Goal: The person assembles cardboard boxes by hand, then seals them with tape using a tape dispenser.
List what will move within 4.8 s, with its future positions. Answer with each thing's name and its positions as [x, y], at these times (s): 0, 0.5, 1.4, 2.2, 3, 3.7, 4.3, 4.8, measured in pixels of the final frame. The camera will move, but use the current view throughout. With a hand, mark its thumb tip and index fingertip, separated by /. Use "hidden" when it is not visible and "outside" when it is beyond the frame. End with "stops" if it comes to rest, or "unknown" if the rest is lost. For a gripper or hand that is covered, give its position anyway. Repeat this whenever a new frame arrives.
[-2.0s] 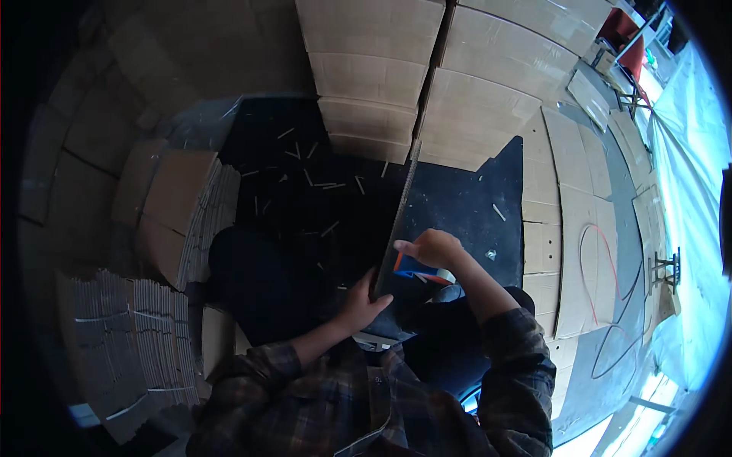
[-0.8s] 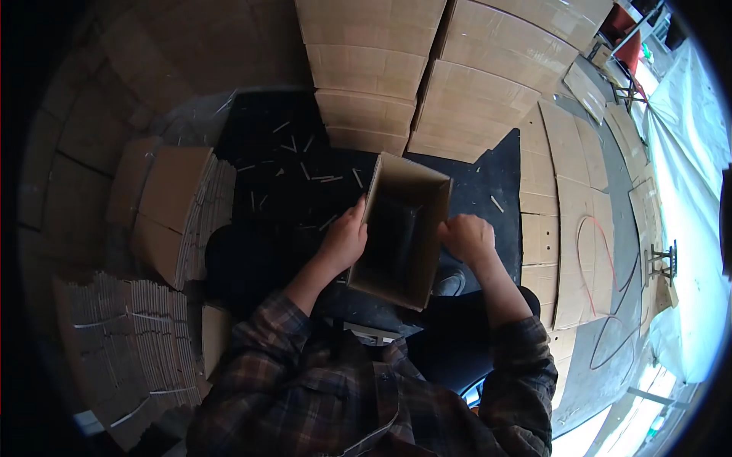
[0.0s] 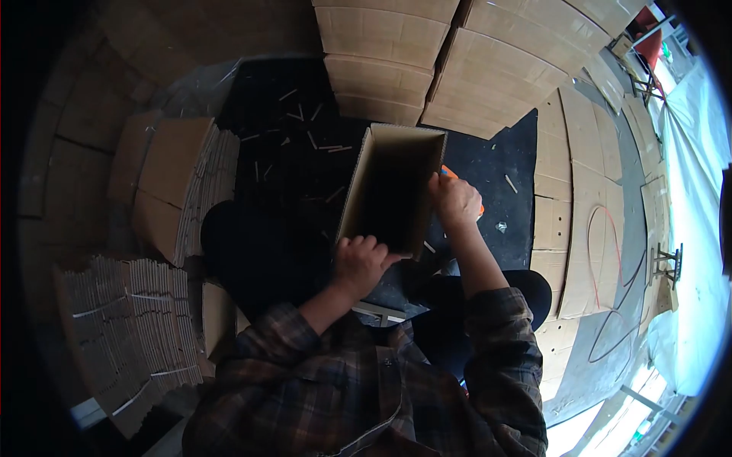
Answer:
brown cardboard box: [393, 192] [394, 191] [391, 191] [391, 195] [391, 195] [391, 196] [375, 198] [389, 205]
blue and orange tape dispenser: [462, 192] [460, 188] [457, 192] hidden hidden [468, 204] [465, 173] [424, 153]
left hand: [394, 258]/[378, 260] [406, 221]/[401, 204] [440, 161]/[432, 165] [406, 186]/[395, 190] [396, 195]/[387, 169] [424, 227]/[392, 176] [395, 235]/[383, 180] [430, 251]/[426, 209]
right hand: [435, 175]/[444, 190] [434, 179]/[442, 190] [428, 182]/[437, 195] [411, 194]/[432, 201] [409, 196]/[426, 202] [409, 191]/[431, 196] [474, 160]/[471, 155] [438, 135]/[433, 128]

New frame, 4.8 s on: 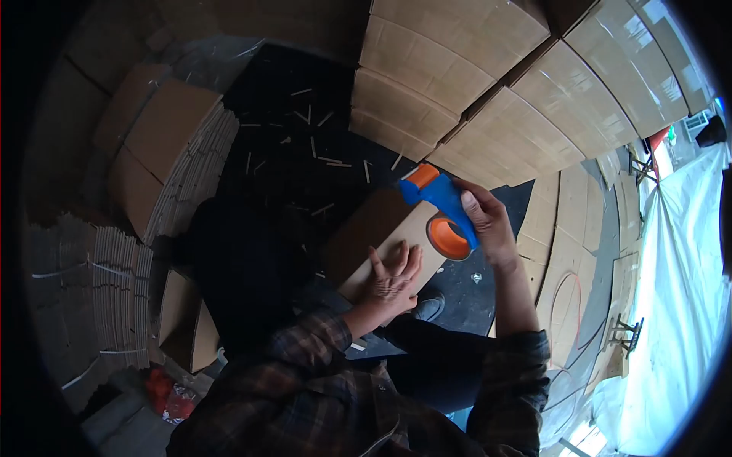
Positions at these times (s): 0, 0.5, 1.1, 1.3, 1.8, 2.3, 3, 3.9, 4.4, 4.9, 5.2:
brown cardboard box: [383, 242] [382, 246] [378, 244] [380, 245] [376, 242] [372, 233] [375, 232] [373, 228] [385, 230] stops
blue and orange tape dispenser: [441, 208] [405, 206] [392, 196] [407, 212] [405, 206] [461, 245] [447, 261] [440, 244] [475, 262] [442, 285] [429, 280]
left hand: [413, 296]/[419, 256] [417, 286]/[422, 260] [417, 280]/[422, 257] [421, 280]/[424, 258] [400, 286]/[406, 242] [384, 271]/[386, 225] [386, 270]/[390, 224] [390, 267]/[387, 221] [404, 256]/[395, 221] [400, 250]/[415, 262] [379, 230]/[402, 254]
right hand: [462, 196]/[455, 184] [383, 199]/[401, 183] [369, 194]/[385, 184] [383, 209]/[394, 199] [392, 203]/[401, 194] [469, 276]/[467, 236] [453, 287]/[452, 256] [438, 241]/[440, 231] [477, 277]/[490, 255] [453, 299]/[458, 288] [444, 290]/[446, 288]

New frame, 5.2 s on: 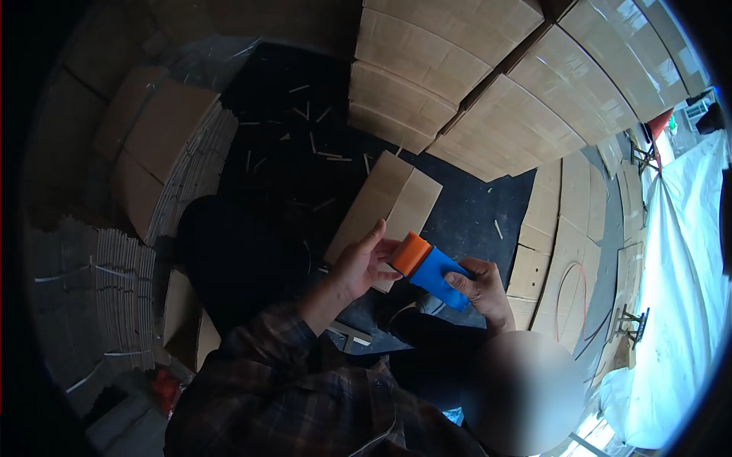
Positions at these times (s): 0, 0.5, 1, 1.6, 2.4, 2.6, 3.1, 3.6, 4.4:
blue and orange tape dispenser: [431, 270] [410, 268] [398, 263] [395, 259] [400, 262] [402, 263] [459, 296] [432, 278] [436, 275]
left hand: [379, 220]/[404, 245] [333, 208]/[334, 213] [316, 203]/[316, 210] [341, 222]/[337, 225] [364, 266]/[365, 207] [363, 266]/[364, 205] [363, 268]/[364, 207] [364, 269]/[364, 206] [348, 219]/[357, 229]
right hand: [447, 279]/[449, 278] [422, 268]/[429, 269] [403, 259]/[416, 265] [396, 253]/[413, 261] [402, 259]/[418, 263] [403, 263]/[419, 264] [467, 301]/[473, 298] [431, 277]/[444, 279] [407, 258]/[406, 263]

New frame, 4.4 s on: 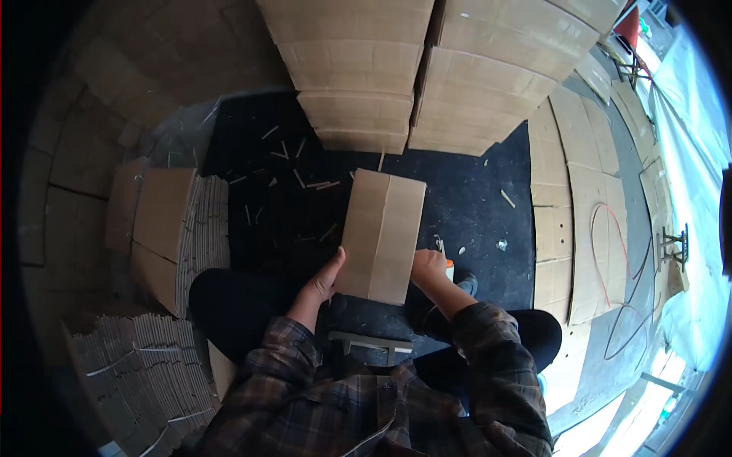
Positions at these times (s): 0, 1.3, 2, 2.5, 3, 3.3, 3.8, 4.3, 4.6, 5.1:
brown cardboard box: [381, 235] [393, 244] [388, 234] [388, 234] [388, 234] [388, 234] [388, 234] [388, 234] [388, 234] [377, 236]
blue and orange tape dispenser: [450, 270] [468, 210] [493, 224] [433, 269] [409, 263] [387, 247] [383, 237] stops
left hand: [341, 245]/[358, 250] [333, 258]/[338, 260] [332, 213]/[318, 200] [364, 239]/[396, 249] [375, 246]/[383, 247] [322, 222]/[323, 223] [300, 213]/[302, 214] [325, 221]/[328, 221] [330, 222]/[334, 221] [308, 227]/[330, 219]
right hand: [415, 262]/[417, 266] [453, 219]/[466, 218] [498, 220]/[511, 229] [443, 264]/[454, 268] [415, 265]/[430, 260] [394, 246]/[408, 245] [383, 234]/[403, 234] [372, 233]/[397, 232] stops

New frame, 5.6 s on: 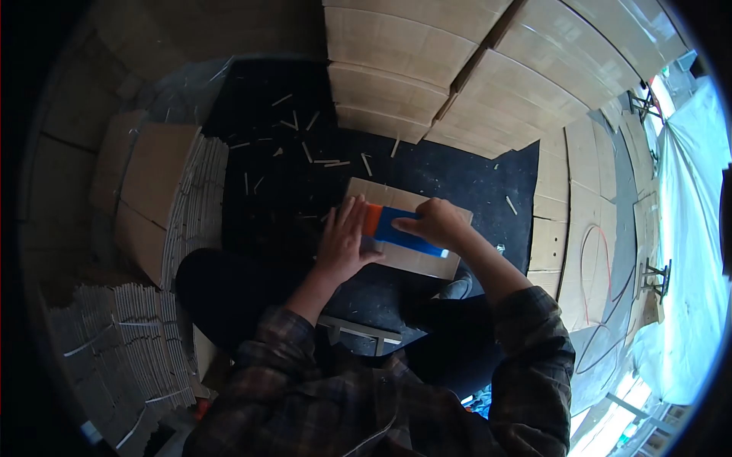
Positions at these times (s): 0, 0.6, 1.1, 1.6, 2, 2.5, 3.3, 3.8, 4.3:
brown cardboard box: [405, 227] [410, 231] [414, 230] [416, 228] [420, 228] [418, 228] [407, 226] stops
blue and orange tape dispenser: [403, 230] [489, 257] [492, 255] [509, 259] [497, 257] [473, 259] [477, 266] [475, 264] [477, 276]
left hand: [385, 253]/[365, 201] [382, 251]/[371, 204] [407, 261]/[394, 208] [461, 277]/[464, 230] [461, 277]/[464, 230] [460, 276]/[463, 230] [455, 276]/[456, 228] [358, 199]/[353, 202] [366, 206]/[347, 204]
right hand: [396, 222]/[423, 226] [494, 258]/[503, 256] [497, 254]/[505, 253] [517, 260]/[524, 260] [499, 255]/[508, 256] [470, 247]/[472, 244] [461, 248]/[484, 250] [458, 248]/[481, 254] [458, 248]/[476, 251]

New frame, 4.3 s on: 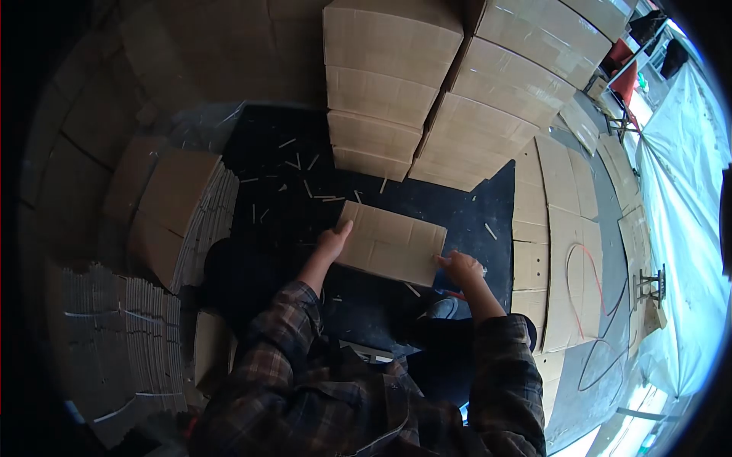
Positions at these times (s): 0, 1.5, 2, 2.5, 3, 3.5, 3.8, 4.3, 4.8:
brown cardboard box: [389, 243] [391, 240] [322, 206] outside outside stops
blue and orange tape dispenser: [454, 281] [442, 288] [423, 251] [498, 44] [474, 175] [441, 253] [435, 256] [426, 254] [435, 263]
flattened cardboard box: [170, 213] [170, 213] [170, 213] [170, 213] [170, 213] [170, 213] [170, 213] [170, 206] [162, 158]
left hand: [357, 224]/[341, 226] [363, 220]/[337, 194] [240, 234]/[238, 229] outside [378, 37]/outside [255, 151]/[235, 116] [186, 261]/[158, 251] [190, 249]/[177, 232] [159, 193]/[154, 176]
right hand: [435, 256]/[452, 261] [429, 250]/[441, 263] [409, 253]/[428, 228] outside [476, 153]/[485, 125] [451, 233]/[451, 227] [441, 236]/[442, 233] [430, 236]/[431, 231] [437, 245]/[434, 241]

